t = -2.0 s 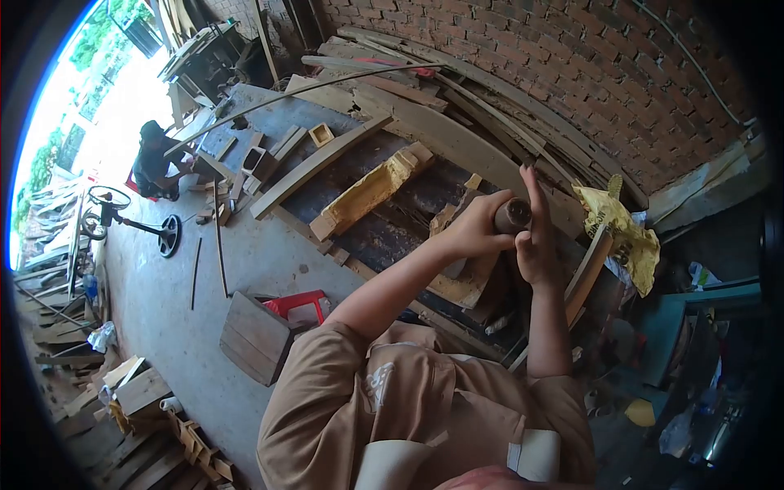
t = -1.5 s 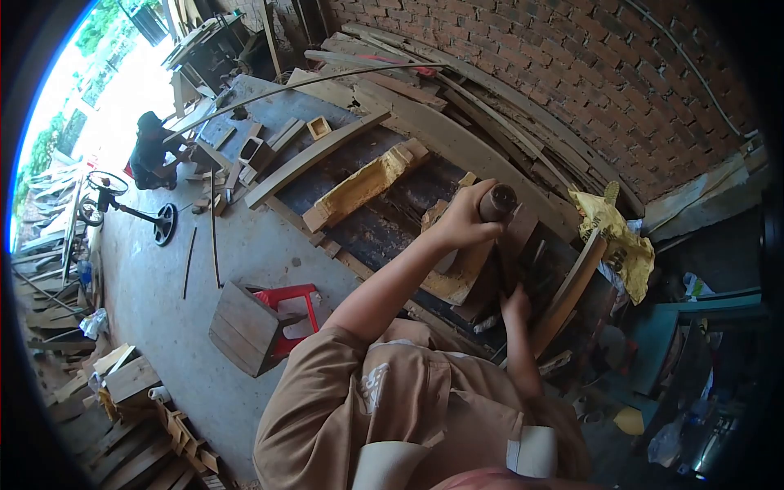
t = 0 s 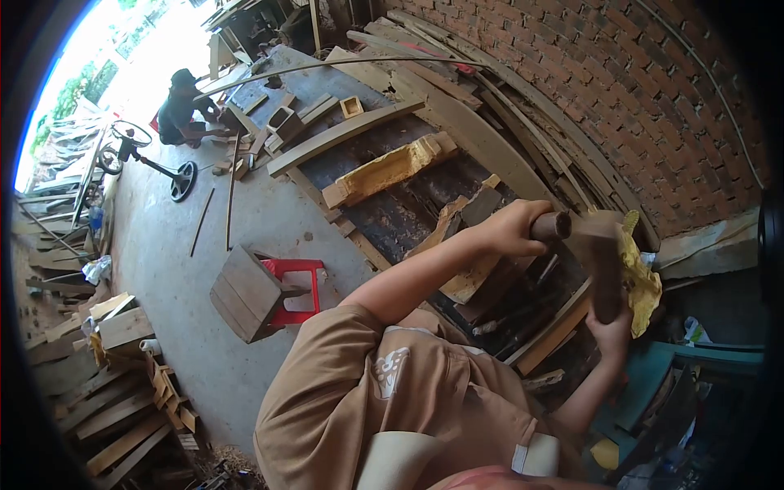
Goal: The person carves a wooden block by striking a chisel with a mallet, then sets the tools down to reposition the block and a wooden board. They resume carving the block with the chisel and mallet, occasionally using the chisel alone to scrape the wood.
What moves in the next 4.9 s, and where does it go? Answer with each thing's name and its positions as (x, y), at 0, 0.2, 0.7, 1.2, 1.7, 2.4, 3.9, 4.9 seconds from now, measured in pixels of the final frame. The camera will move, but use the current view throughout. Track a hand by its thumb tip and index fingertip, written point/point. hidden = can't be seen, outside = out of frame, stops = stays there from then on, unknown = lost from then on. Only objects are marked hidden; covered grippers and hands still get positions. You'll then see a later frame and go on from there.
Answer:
wooden-handled chisel: (541, 228) (543, 230) (541, 230) (541, 232) (542, 236) (523, 246) (536, 247) (511, 215)
wooden club mallet: (604, 269) (622, 268) (538, 277) (536, 277) (534, 291) stops
left hand: (540, 248)/(552, 219) (543, 252)/(549, 225) (539, 251)/(550, 223) (538, 252)/(552, 222) (544, 259)/(552, 228) (472, 260)/(466, 207) unknown
right hand: (594, 305)/(607, 292) (594, 306)/(609, 293) (530, 298)/(544, 299) (527, 292)/(544, 289) (585, 262)/(588, 202) (573, 237)/(570, 228) (591, 240)/(589, 237) (538, 184)/(539, 180)

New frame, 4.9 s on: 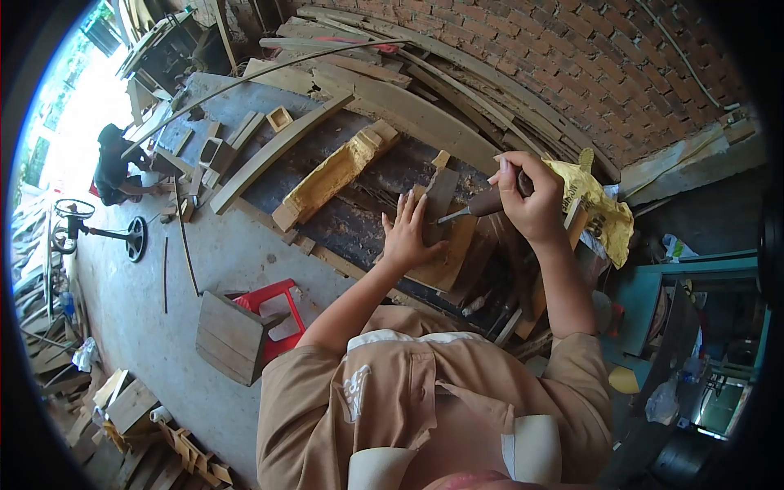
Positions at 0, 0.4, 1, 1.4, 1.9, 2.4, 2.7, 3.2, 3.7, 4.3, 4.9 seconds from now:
wooden-handled chisel: (480, 205) (474, 204) (467, 199) (511, 189) (526, 198) (533, 216) (532, 218) (531, 221) (530, 226) (528, 233) (507, 238)
wooden club mallet: (517, 260) (517, 260) (517, 260) (518, 245) (546, 245) (658, 281) (625, 277) (634, 289) (546, 256) (506, 262) (506, 262)
dark wooden block: (435, 208) (435, 208) (454, 228) (454, 228) (454, 228) (454, 228) (454, 228) (454, 228) (454, 228) (454, 228) (439, 210)
left hand: (444, 246)/(423, 196) (445, 246)/(422, 196) (490, 217)/(499, 164) (524, 209)/(523, 185) (535, 218)/(534, 196) (539, 231)/(540, 212) (536, 233)/(539, 211) (533, 240)/(540, 215) (531, 244)/(537, 220) (533, 247)/(534, 226) (444, 250)/(423, 194)
right hand: (503, 165)/(503, 160) (489, 162)/(489, 159) (457, 173)/(469, 121) (517, 232)/(532, 225) (534, 260)/(539, 252) (602, 301)/(618, 282) (593, 306)/(612, 291) (579, 304)/(599, 283) (534, 277)/(549, 276) (524, 239)/(534, 222) (543, 226)/(545, 220)

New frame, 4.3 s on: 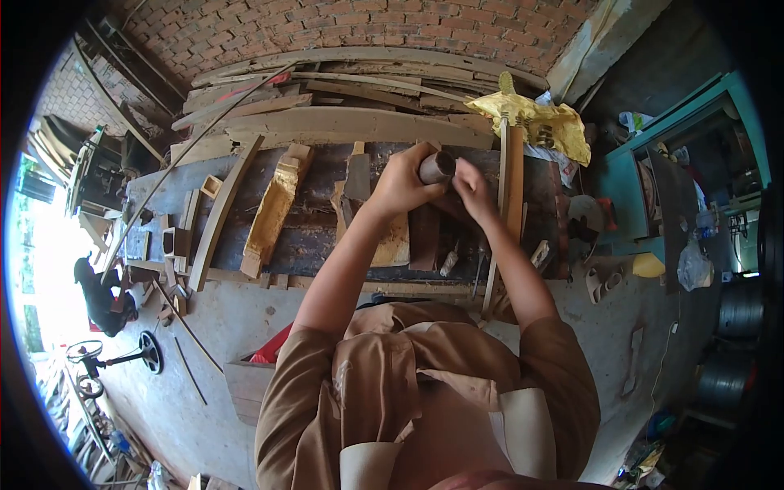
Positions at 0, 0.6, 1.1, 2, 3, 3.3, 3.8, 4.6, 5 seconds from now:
wooden-handled chisel: (431, 170) (408, 184) (427, 195) (386, 176) (406, 168) (401, 165) (409, 170) (396, 173) (362, 170)
dark wooden block: (358, 191) (357, 193) (357, 194) (356, 194) (375, 198) (375, 202) (365, 191) stops
left hand: (442, 181)/(435, 161) (383, 225)/(341, 187) unknown
right hand: (451, 179)/(458, 160) (435, 156)/(435, 150) (477, 169)/(472, 166) (419, 136)/(432, 115) (439, 114)/(440, 118) (437, 110)/(436, 110) (438, 111)/(445, 117) (423, 123)/(429, 128) (343, 142)/(358, 136)

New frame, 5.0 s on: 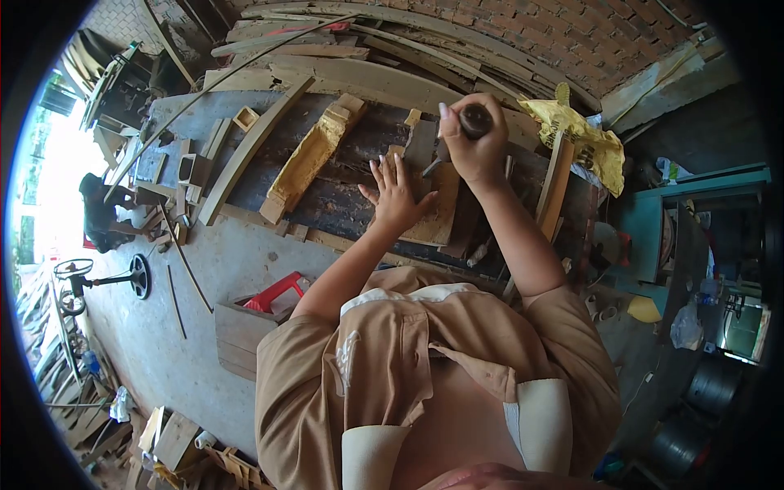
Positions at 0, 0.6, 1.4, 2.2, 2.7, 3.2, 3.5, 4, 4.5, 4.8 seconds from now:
wooden-handled chisel: (451, 146) (458, 119) (485, 135) (490, 142) (490, 142) (500, 150) (501, 150) (501, 153) (499, 153) (494, 149)
wooden club mallet: hidden hidden (500, 191) (571, 178) (645, 200) (594, 182) (612, 186) (582, 179) (499, 204) (499, 200)
dark wooden block: (418, 160) (457, 186) stops
left hand: (435, 196)/(393, 158) (474, 153)/(472, 117) (494, 157)/(489, 134) (501, 161)/(494, 140) (500, 163)/(490, 141) (507, 169)/(501, 147) (508, 169)/(502, 147) (504, 169)/(499, 146) (497, 172)/(500, 147) (495, 169)/(500, 142)
right hand: (439, 111)/(456, 110) (431, 124)/(468, 92) (495, 215)/(510, 205) (571, 223)/(586, 199) (590, 207)/(607, 198) (571, 216)/(590, 199) (576, 213)/(597, 202) (571, 218)/(590, 199) (490, 215)/(505, 205) (502, 175)/(514, 157)

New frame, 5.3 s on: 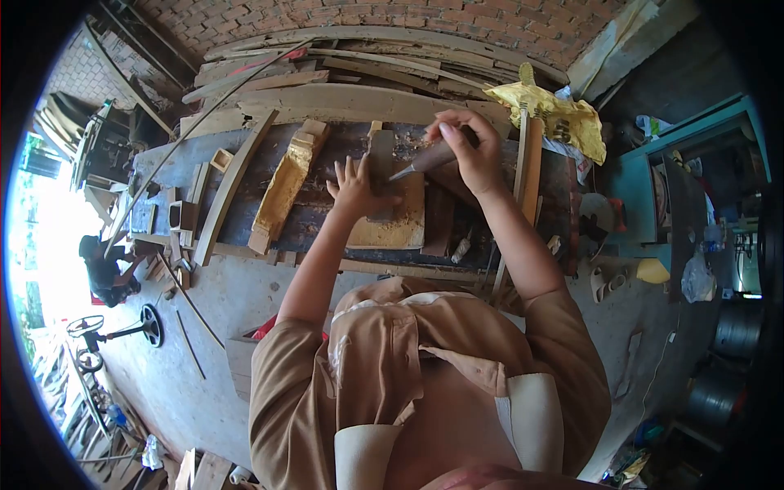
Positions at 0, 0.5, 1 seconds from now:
wooden-handled chisel: (426, 159) (432, 162) (442, 165)
dark wooden block: (381, 174) (374, 169) (368, 164)
right hand: (442, 128)/(437, 123) (481, 145)/(481, 144) (500, 138)/(499, 140)

